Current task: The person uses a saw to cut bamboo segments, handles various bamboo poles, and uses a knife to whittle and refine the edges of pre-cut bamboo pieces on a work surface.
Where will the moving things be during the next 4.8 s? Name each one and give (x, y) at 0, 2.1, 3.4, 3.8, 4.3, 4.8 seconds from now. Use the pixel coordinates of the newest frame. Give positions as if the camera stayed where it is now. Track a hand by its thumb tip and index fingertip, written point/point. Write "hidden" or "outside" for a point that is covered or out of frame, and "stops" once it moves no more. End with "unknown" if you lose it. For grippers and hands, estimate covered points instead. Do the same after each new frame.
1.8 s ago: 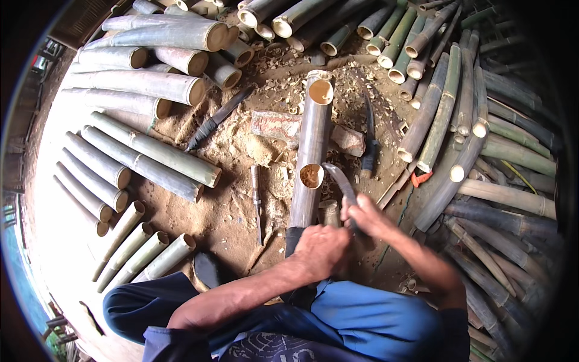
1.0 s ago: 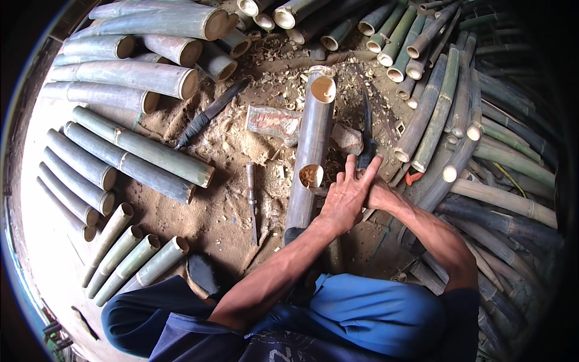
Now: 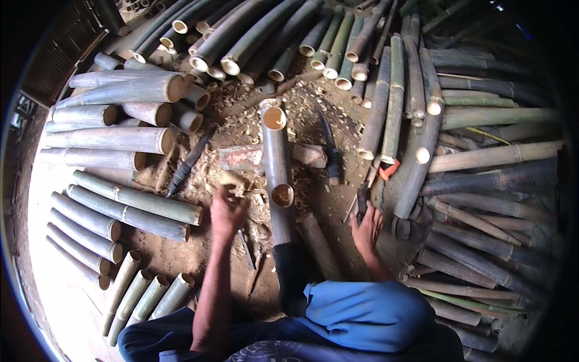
grey bamboo tube with two oval holes: (279, 176) (248, 97) (225, 219) (262, 222) (262, 222) (253, 217)
hooked knife with black-wrapped wooden handle: (362, 204) (372, 219) stops
rough wooden support log: (273, 157) (273, 157) (271, 189) (285, 204) stops
left hand: (246, 199)/(232, 186) (268, 168)/(245, 124) (228, 208)/(230, 207) (272, 253)/(276, 249) (222, 231)/(215, 215) (255, 226)/(248, 204)
right hand: (353, 215)/(370, 202) (324, 261)/(341, 242) (285, 227)/(301, 202) (387, 175)/(391, 168) (379, 182)/(379, 174) (389, 188)/(390, 180)

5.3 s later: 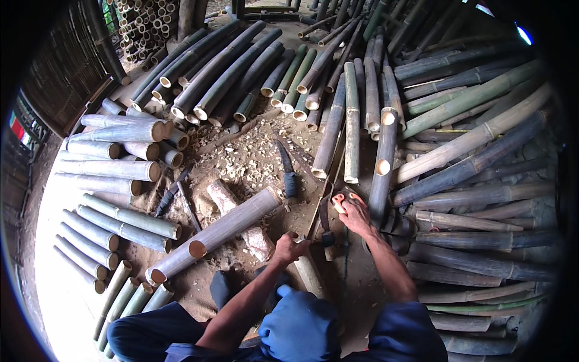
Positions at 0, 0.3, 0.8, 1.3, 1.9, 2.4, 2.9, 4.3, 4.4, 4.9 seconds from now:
hand saw with orange handle: (339, 190) (335, 192) (362, 251) (368, 241) (319, 232) (296, 225) (298, 215) (288, 234) (290, 236) (296, 245)
left hand: (307, 244)/(295, 237) (312, 239)/(307, 240) (313, 238)/(302, 230) (251, 226)/(227, 202) (251, 230)/(234, 206) (251, 233)/(234, 211) (251, 237)/(233, 214) (253, 201)/(243, 201) (256, 203)/(246, 202) (257, 224)/(244, 202)
right hand: (341, 213)/(343, 207) (341, 233)/(344, 222) (364, 294)/(369, 291) (379, 296)/(384, 284) (343, 293)/(350, 287) (323, 283)/(333, 285) (326, 281)/(336, 278) (328, 284)/(330, 264) (329, 286)/(330, 266) (333, 296)/(334, 274)

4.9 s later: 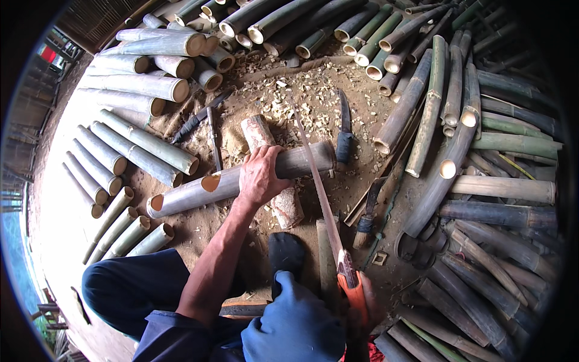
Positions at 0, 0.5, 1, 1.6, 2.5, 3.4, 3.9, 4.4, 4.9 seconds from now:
hand saw with orange handle: (333, 231) (329, 230) (326, 233) (324, 225) (320, 202) (315, 192) (314, 181) (311, 179) (314, 199)
left hand: (289, 180)/(281, 149) (289, 181)/(281, 149) (298, 159)/(284, 150) (302, 156)/(286, 148) (293, 180)/(285, 151) (289, 182)/(284, 152) stops
right hand: (351, 306)/(360, 274) (349, 302)/(356, 273) (339, 290)/(348, 274) (335, 264)/(338, 246) (327, 244)/(332, 228) (327, 235)/(332, 215) (322, 230)/(328, 207) (322, 221)/(325, 200) (319, 237)/(323, 218)

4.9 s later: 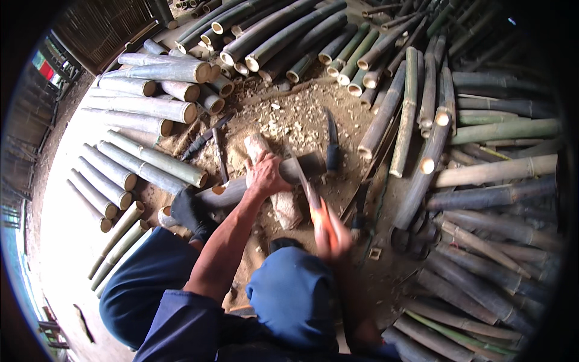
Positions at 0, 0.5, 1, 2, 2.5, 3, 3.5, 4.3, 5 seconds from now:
hand saw with orange handle: (311, 199) (315, 212) (326, 238) (326, 244) (324, 236) (328, 234) (324, 228) (323, 224) (306, 184)
right hand: (319, 230)/(321, 216) (328, 246)/(327, 232) (328, 258)/(328, 245) (339, 272)/(338, 263) (337, 277)/(343, 257) (342, 265)/(340, 252) (338, 261)/(337, 249) (332, 255)/(334, 241) (321, 222)/(321, 209)

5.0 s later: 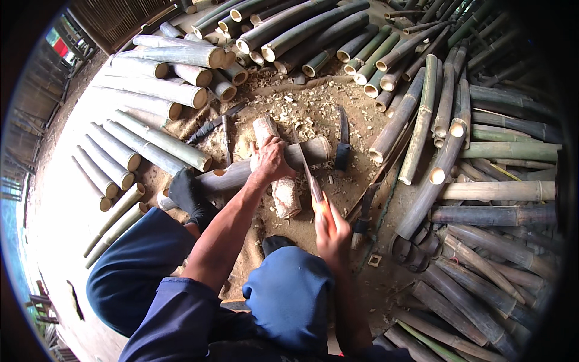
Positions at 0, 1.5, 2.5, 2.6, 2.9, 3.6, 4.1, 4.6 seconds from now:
hand saw with orange handle: (311, 181) (310, 195) (320, 230) (324, 237) (308, 178) (324, 237) (315, 197) (315, 208)
left hand: (293, 175)/(286, 148) (291, 175)/(284, 148) (293, 174)/(285, 148) (294, 175)/(285, 149) (289, 172)/(283, 146) (296, 175)/(288, 146) (330, 163)/(326, 130) (321, 168)/(318, 145)
right hand: (322, 223)/(324, 209) (320, 232)/(322, 218) (320, 234)/(321, 223) (323, 240)/(324, 229) (311, 204)/(315, 190) (329, 281)/(334, 270) (316, 222)/(325, 201) (316, 242)/(322, 225)

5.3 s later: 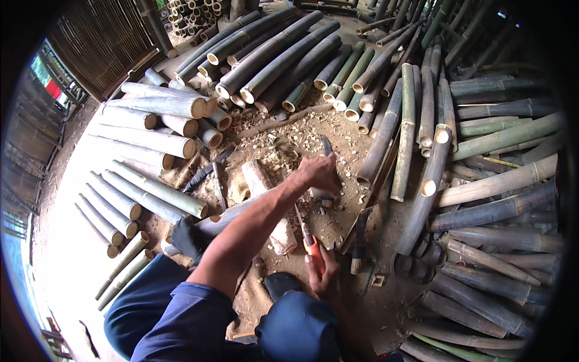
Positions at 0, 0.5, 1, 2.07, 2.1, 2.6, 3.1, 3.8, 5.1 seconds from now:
grey bamboo tube with two oval holes: (231, 220) (231, 220) (231, 220) (219, 210) (212, 199) (135, 189) stops
hand saw with orange handle: (306, 233) (322, 248) (305, 243) (307, 211) (307, 211) (305, 213) (305, 154) stops
short bamboo end offcut: (323, 185) (210, 181) hidden hidden hidden hidden hidden hidden hidden
blue-grey bamboo tube with two oval holes: (427, 194) (427, 194) (427, 194) (427, 194) (427, 194) (427, 194) (427, 194) (427, 194) (235, 224)
left hand: (333, 196)/(329, 172) (219, 208)/(217, 172) (129, 82)/(142, 83) (207, 240)/(193, 217) (205, 238)/(190, 215) (142, 180)/(136, 197) (140, 198)/(132, 202) (207, 239)/(201, 229) (220, 243)/(216, 216)
right hand: (307, 258)/(313, 240) (331, 284)/(334, 260) (297, 273)/(299, 252) (307, 265)/(318, 237) (306, 266)/(318, 238) (302, 268)/(312, 235) (297, 209)/(305, 186) (392, 198)/(418, 194) (308, 193)/(304, 184)

